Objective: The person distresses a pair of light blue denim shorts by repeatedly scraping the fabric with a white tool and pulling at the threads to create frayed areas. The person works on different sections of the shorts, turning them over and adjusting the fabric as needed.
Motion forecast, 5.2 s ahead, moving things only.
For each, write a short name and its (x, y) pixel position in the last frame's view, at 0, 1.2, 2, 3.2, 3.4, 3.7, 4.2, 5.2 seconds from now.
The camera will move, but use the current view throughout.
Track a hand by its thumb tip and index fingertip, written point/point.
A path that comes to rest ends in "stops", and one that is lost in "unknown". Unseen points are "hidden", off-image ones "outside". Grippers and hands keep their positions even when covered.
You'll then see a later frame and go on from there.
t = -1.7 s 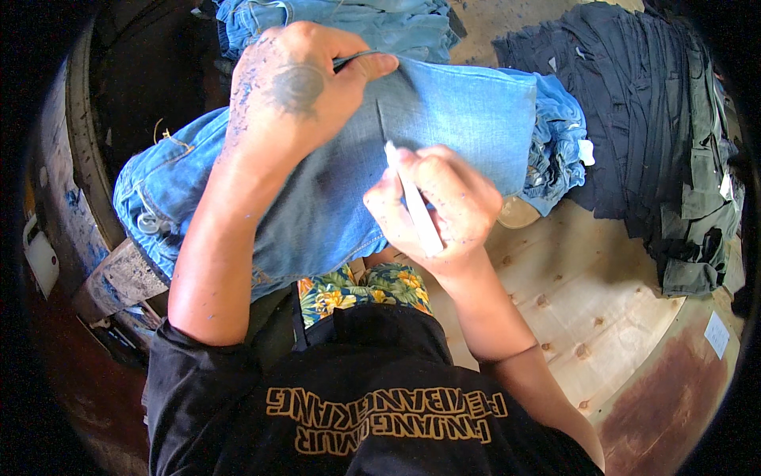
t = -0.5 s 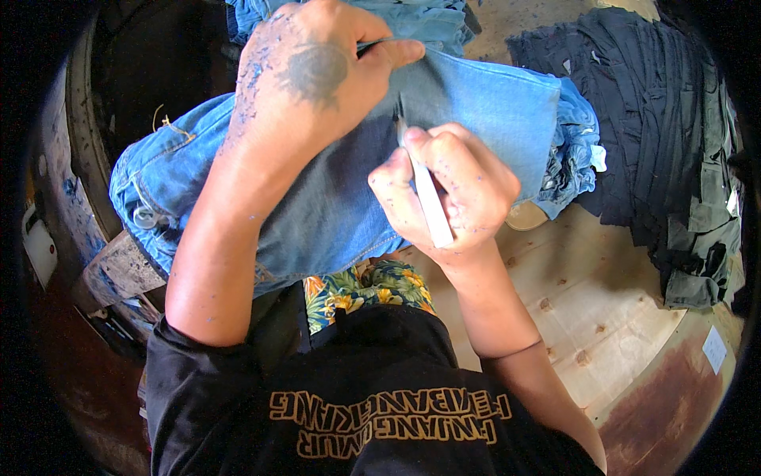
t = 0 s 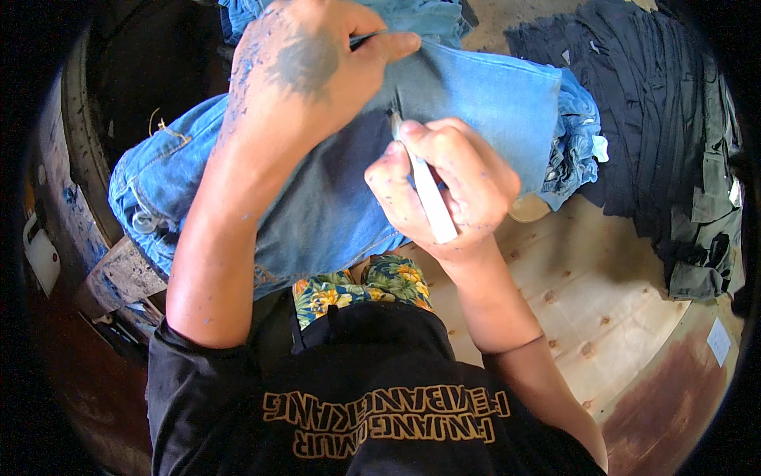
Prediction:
light blue denim shorts: (351, 164) (206, 190) (204, 179) (231, 172) (227, 172) (216, 176) (210, 176) (209, 172)
white scraping tool: (424, 180) (223, 200) (222, 201) (239, 222) (234, 215) (226, 204) (232, 234) (228, 213)
left hand: (406, 45)/(374, 43) (196, 110)/(183, 112) (201, 85)/(172, 115) (203, 76)/(187, 94) (200, 73)/(186, 89) (205, 80)/(187, 105) (201, 88)/(177, 127) (207, 73)/(179, 116)
right hand: (391, 153)/(405, 140) (210, 184)/(196, 165) (209, 181)/(193, 156) (218, 191)/(213, 171) (222, 184)/(213, 170) (208, 185)/(199, 163) (211, 215)/(207, 194) (210, 195)/(207, 174)

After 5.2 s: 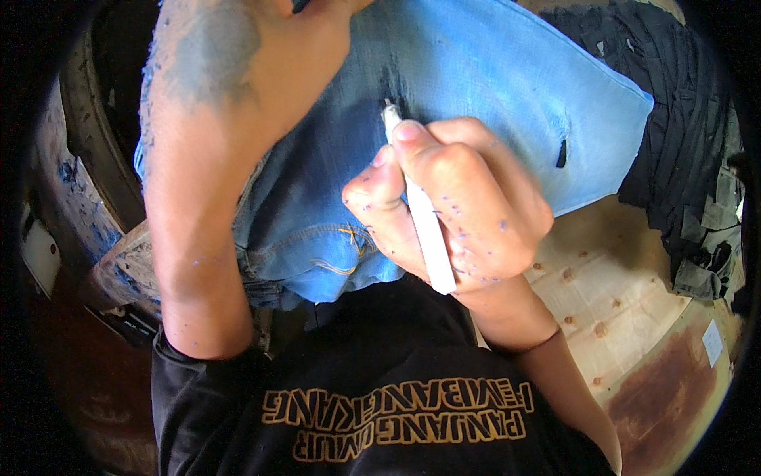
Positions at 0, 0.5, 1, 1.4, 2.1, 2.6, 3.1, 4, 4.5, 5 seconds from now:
light blue denim shorts: (357, 131) (369, 130) (383, 226) (420, 297) (481, 326) (504, 326) (492, 326) (480, 329) (501, 330) (534, 340)
white scraping tool: (419, 199) (436, 223) (529, 328) (486, 264) (534, 305) (582, 281) (570, 288) (565, 312) (539, 347) (578, 369)
left hand: outside/(312, 35) outside/(300, 33) (365, 24)/(299, 11) (345, 275)/(344, 275) (443, 341)/(424, 319) (467, 356)/(456, 348) (436, 356)/(433, 351) (280, 350)/(159, 351) (360, 416)/(334, 305) (402, 407)/(364, 299)
right hand: (360, 166)/(393, 137) (380, 191)/(415, 174) (505, 273)/(505, 256) (439, 260)/(444, 240) (521, 296)/(534, 300) (533, 311)/(530, 296) (530, 309)/(537, 303) (524, 344)/(517, 315) (506, 379)/(477, 353) (512, 434)/(480, 400)

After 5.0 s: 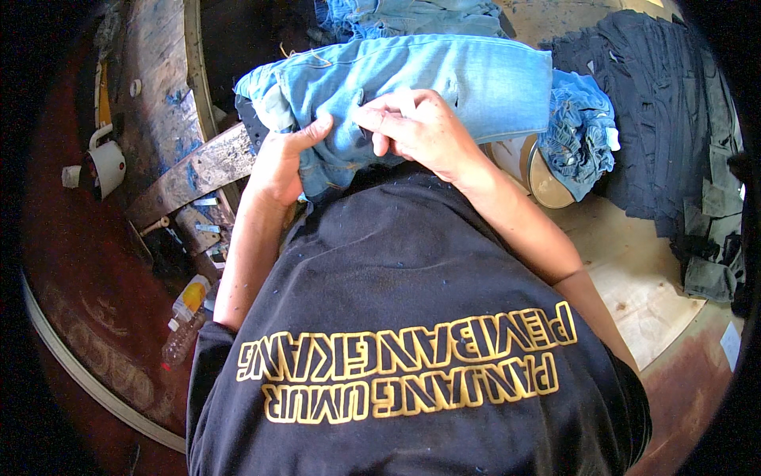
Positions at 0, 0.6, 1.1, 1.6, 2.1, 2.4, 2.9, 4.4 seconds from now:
light blue denim shorts: (380, 95) (386, 91) (433, 102) (424, 90) (419, 83) (418, 89) (411, 85) (380, 81)
white scraping tool: (405, 105) (414, 101) (476, 97) (496, 82) (482, 82) (480, 90) (489, 92) (423, 101)
left hand: (326, 114)/(329, 99) (321, 116)/(324, 99) (419, 93)/(421, 76) (416, 78)/(416, 73) (414, 67)/(407, 119) (410, 84)/(406, 119) (397, 90)/(390, 124) (351, 108)/(369, 93)
right hand: (362, 115)/(361, 126) (369, 115)/(368, 126) (470, 94)/(463, 81) (460, 80)/(455, 73) (450, 77)/(444, 89) (446, 85)/(442, 92) (458, 88)/(454, 89) (422, 100)/(414, 93)

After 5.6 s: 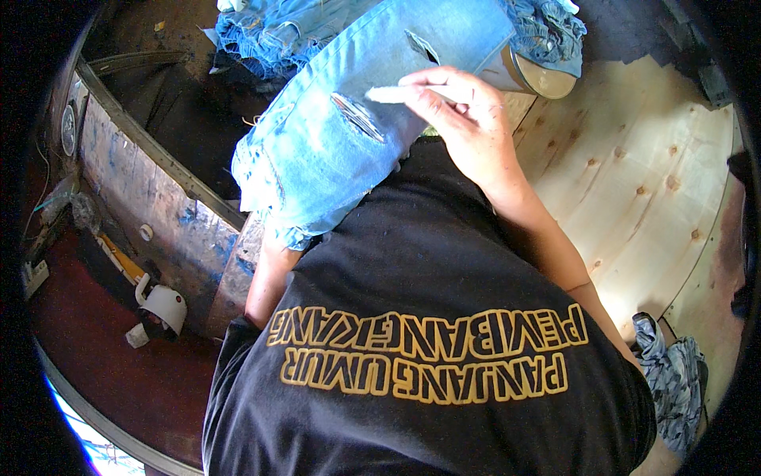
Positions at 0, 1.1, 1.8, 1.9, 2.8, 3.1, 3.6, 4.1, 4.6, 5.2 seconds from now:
light blue denim shorts: (357, 113) (393, 63) (403, 60) (408, 59) (420, 53) (473, 54) (462, 65) (405, 105) (426, 97) (411, 74)
white scraping tool: (410, 95) (289, 197) (471, 27) (470, 29) outside outside outside (307, 21) (480, 38) (456, 65)
left hand: (345, 141)/(351, 116) (344, 135)/(349, 110) (392, 63)/(400, 51) (392, 64)/(400, 51) (297, 217)/(315, 201) (394, 143)/(386, 135) (363, 95)/(355, 93) (306, 192)/(297, 195) (344, 92)/(321, 81) (412, 20)/(389, 17)
right hand: (407, 103)/(397, 99) (310, 223)/(291, 212) (474, 23)/(464, 20) (484, 18)/(475, 12) outside outside outside (321, 48)/(296, 24) (486, 47)/(485, 39) (443, 62)/(445, 56)

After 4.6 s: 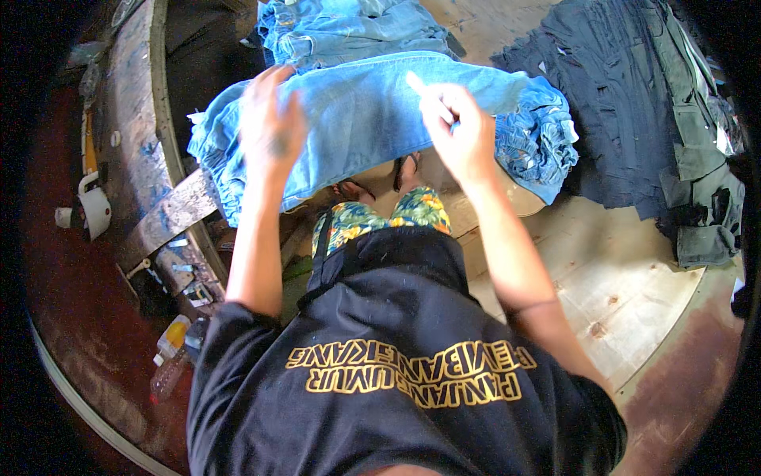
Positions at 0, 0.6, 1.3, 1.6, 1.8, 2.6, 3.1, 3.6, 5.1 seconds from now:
light blue denim shorts: (351, 125) (361, 108) (366, 100) (366, 103) (367, 105) (368, 103) (366, 107) (358, 104) (339, 105)
white scraping tool: (426, 93) (401, 114) (403, 131) (397, 113) (397, 124) (399, 122) (399, 129) (408, 126) (370, 129)
left hand: (294, 95)/(282, 78) (392, 65)/(378, 57) (387, 53)/(379, 55) (387, 55)/(380, 56) (386, 57)/(379, 57) (391, 55)/(384, 56) (387, 56)/(379, 59) (378, 62)/(371, 57) (354, 62)/(344, 64)
right hand: (427, 102)/(430, 94) (393, 108)/(395, 102) (390, 124)/(394, 113) (381, 110)/(386, 100) (384, 119)/(389, 110) (387, 117)/(391, 105) (387, 122)/(391, 112) (391, 117)/(398, 112) (359, 125)/(360, 111)

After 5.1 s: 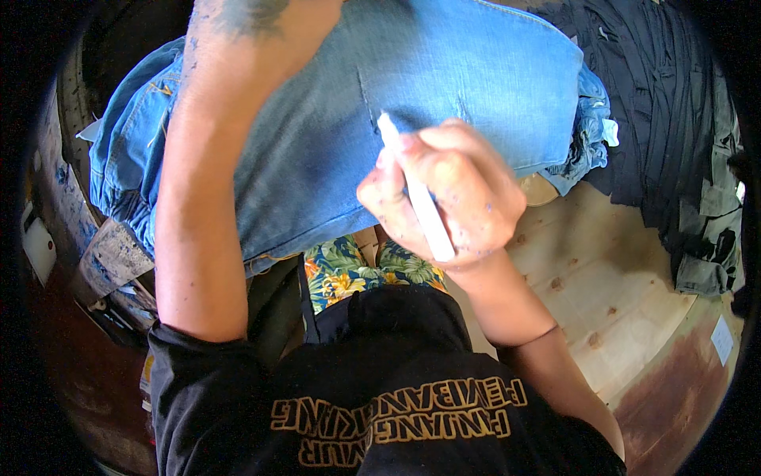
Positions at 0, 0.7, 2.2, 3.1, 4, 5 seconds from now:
light blue denim shorts: (333, 129) (355, 124) (328, 127) (183, 217) (139, 240) (143, 239)
white scraping tool: (415, 187) (421, 179) (405, 175) (245, 276) (230, 247) (250, 267)
left hand: outside outside outside (190, 73)/(184, 66) (162, 66)/(151, 63) (170, 65)/(164, 65)
right hand: (378, 156)/(395, 139) (388, 149)/(406, 136) (371, 150)/(384, 139) (229, 244)/(229, 260) (216, 224)/(201, 222) (233, 232)/(224, 236)

